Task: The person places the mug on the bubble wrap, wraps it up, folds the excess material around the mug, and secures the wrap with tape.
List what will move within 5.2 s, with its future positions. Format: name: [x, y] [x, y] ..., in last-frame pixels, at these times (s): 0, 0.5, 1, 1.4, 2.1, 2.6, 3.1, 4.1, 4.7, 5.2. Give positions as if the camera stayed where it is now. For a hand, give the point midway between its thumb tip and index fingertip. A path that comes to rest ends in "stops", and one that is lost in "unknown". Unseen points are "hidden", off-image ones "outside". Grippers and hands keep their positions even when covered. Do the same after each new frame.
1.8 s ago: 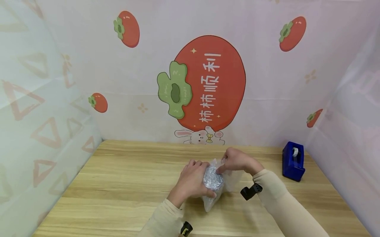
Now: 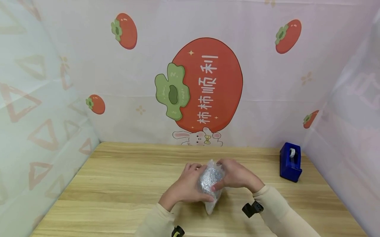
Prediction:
right hand: [212, 179] [215, 175] [222, 174] [217, 174] [213, 178] [212, 183] [210, 188] [211, 189] [212, 189] [211, 185]

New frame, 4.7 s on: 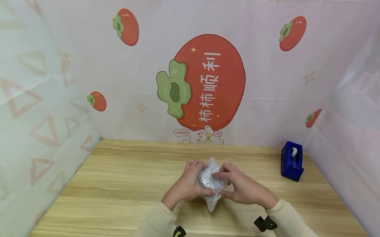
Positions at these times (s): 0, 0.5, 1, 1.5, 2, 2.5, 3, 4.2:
right hand: [213, 187] [213, 184] [213, 185] [214, 184] [248, 165] [294, 169] [291, 164] [297, 163]

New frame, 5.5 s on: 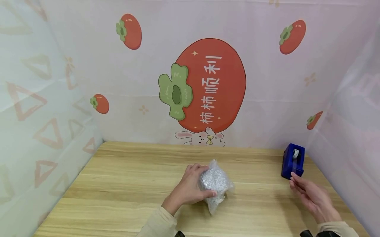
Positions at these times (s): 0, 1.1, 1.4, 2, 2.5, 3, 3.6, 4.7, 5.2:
right hand: [291, 177] [292, 170] [291, 171] [290, 171] [291, 170] [291, 171] [291, 171] [289, 172] [290, 169]

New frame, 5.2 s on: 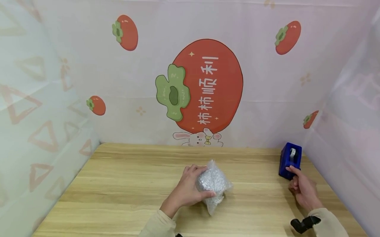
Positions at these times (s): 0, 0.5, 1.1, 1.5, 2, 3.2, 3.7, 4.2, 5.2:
strip of clear tape: [292, 164] [292, 158] [292, 166] [291, 166] [292, 167] [271, 169] [253, 162] [239, 160] [213, 164]
left hand: [209, 182] [210, 182] [209, 182] [209, 182] [209, 181] [209, 181] [209, 181] [209, 181] [204, 173]
right hand: [288, 168] [290, 162] [289, 172] [290, 171] [289, 171] [267, 172] [251, 168] [237, 168] [213, 172]

